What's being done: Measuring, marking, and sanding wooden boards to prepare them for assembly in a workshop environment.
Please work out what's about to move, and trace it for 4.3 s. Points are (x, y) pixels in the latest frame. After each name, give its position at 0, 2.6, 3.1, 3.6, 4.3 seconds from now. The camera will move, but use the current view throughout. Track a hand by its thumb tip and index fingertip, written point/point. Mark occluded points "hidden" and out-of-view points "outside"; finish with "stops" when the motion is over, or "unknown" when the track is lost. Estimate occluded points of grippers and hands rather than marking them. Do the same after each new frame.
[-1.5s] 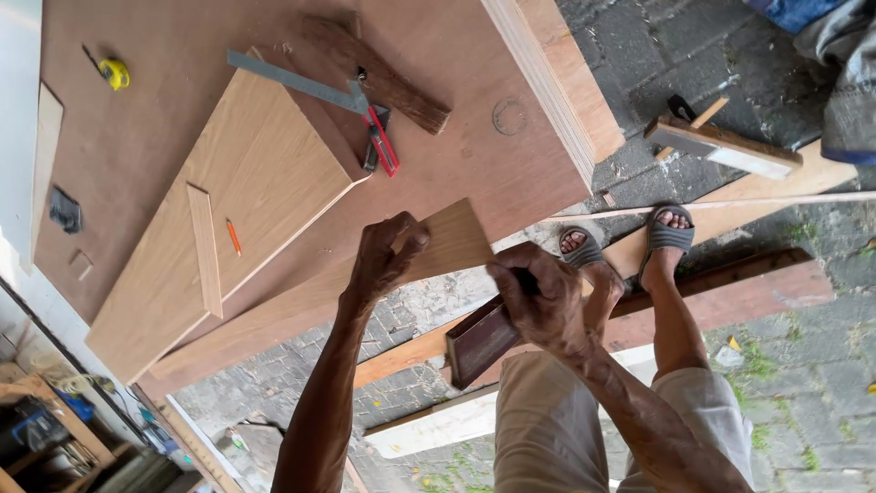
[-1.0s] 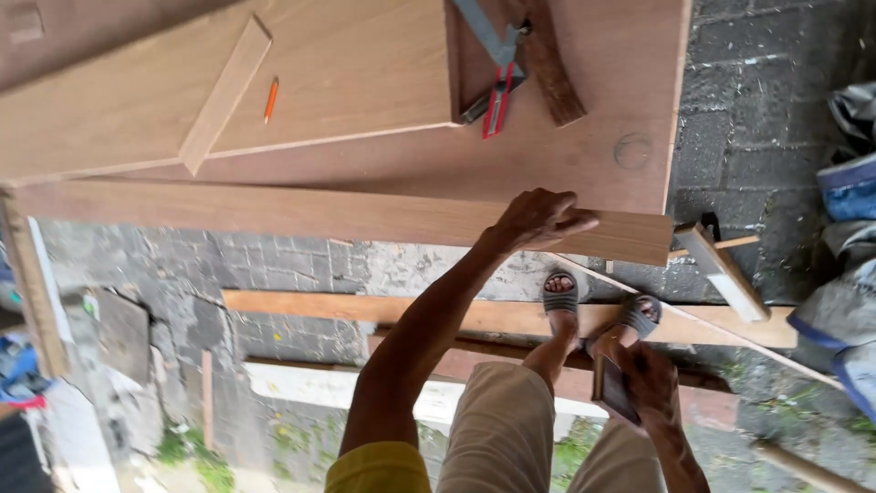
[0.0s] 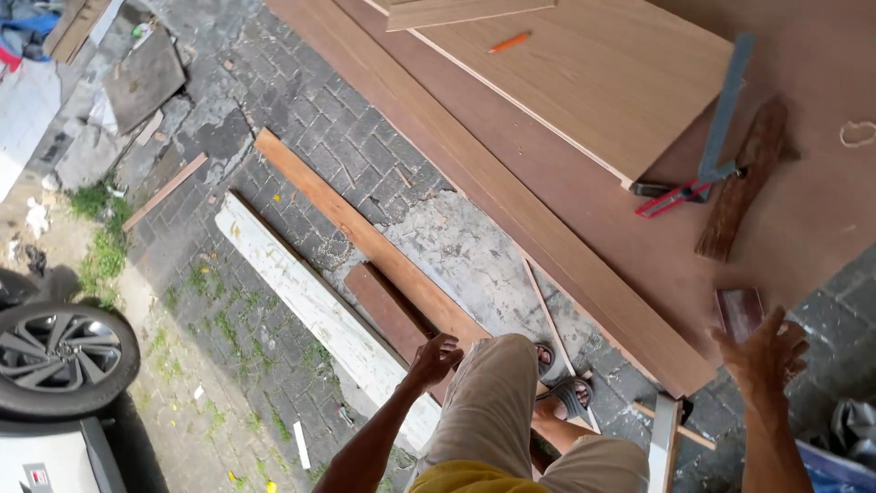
long narrow wooden strip: (486, 185) outside outside outside outside
maroon sanding block: (740, 315) hidden (749, 359) stops
dark wooden hand plane: (743, 178) (743, 178) (743, 178) (743, 178) (754, 192)
left hand: (464, 350)/(459, 340) outside outside (475, 81)/(473, 86) (517, 66)/(505, 55)

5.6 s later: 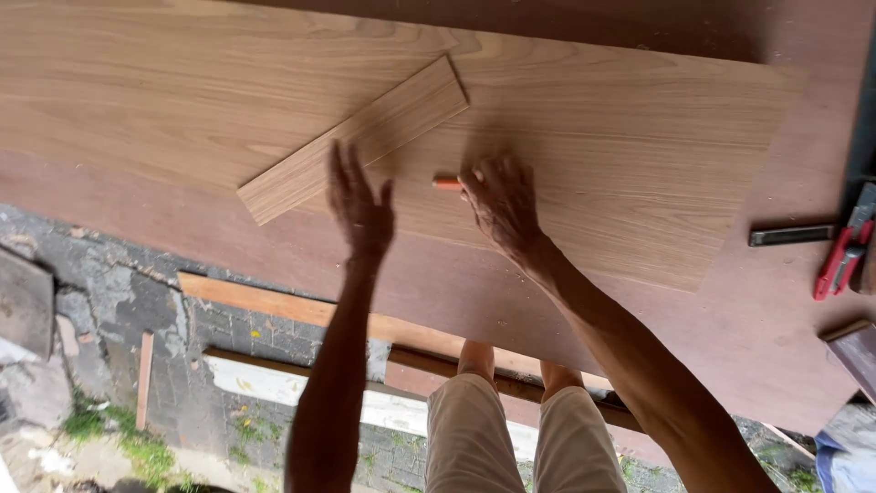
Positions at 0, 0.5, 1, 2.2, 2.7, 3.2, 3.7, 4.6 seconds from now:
maroon sanding block: (856, 356) (856, 356) (856, 356) (856, 356) (856, 356) (856, 356) (856, 356) (696, 365)
wide wood-grain board: (370, 137) (370, 137) (370, 137) (398, 150) (342, 203) (373, 214) (414, 249) (468, 286)
short wooden slat: (353, 140) (373, 161) (761, 146) (806, 174) stops
orange pencil: (452, 183) (535, 247) (767, 260) hidden hidden hidden (838, 113) (838, 113)
left hand: (391, 187)/(355, 145) (389, 184)/(358, 171) (684, 246)/(671, 225) (459, 281)/(445, 275) (389, 296)/(385, 304) (380, 292)/(385, 288) (477, 342)/(474, 339) (630, 392)/(612, 396)
right hand: (467, 196)/(466, 171) (536, 255)/(530, 264) (714, 249)/(764, 258) (683, 280)/(690, 290) (602, 370)/(609, 383) (613, 376)/(619, 390) (849, 408)/outside (732, 407)/(760, 354)

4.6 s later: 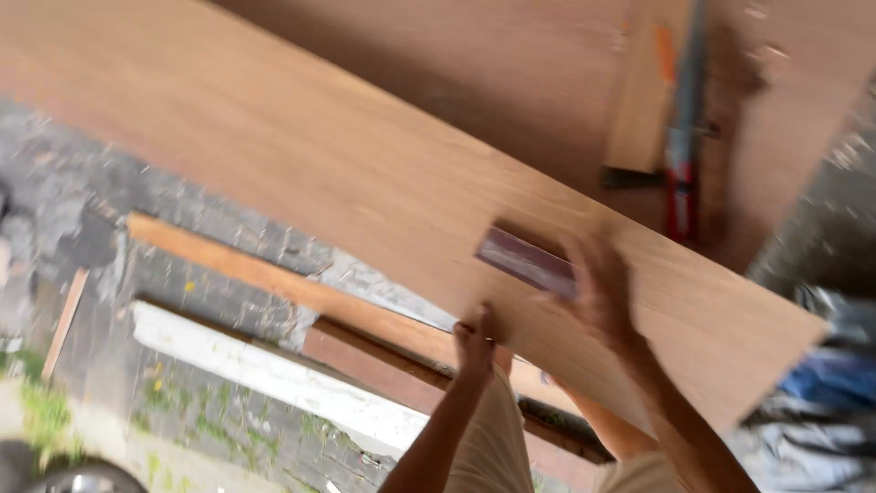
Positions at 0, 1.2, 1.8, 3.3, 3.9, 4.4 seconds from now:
maroon sanding block: (531, 263) (546, 277) stops
wide wood-grain board: (356, 185) (506, 259) (506, 259) (506, 259) (546, 257) (518, 292)
dark wooden hand plane: (723, 137) (716, 202) (815, 227) (788, 393) (756, 398) (807, 373)
left hand: (484, 304)/(474, 317) (691, 471)/(696, 405) (684, 440)/(709, 421) (507, 313)/(466, 319) (498, 293)/(471, 279) (508, 320)/(499, 307)
right hand: (547, 292)/(569, 234) (702, 213)/(727, 187) (804, 239)/(822, 237) (736, 403)/(759, 382) (730, 400)/(753, 378) (750, 392)/(767, 371)

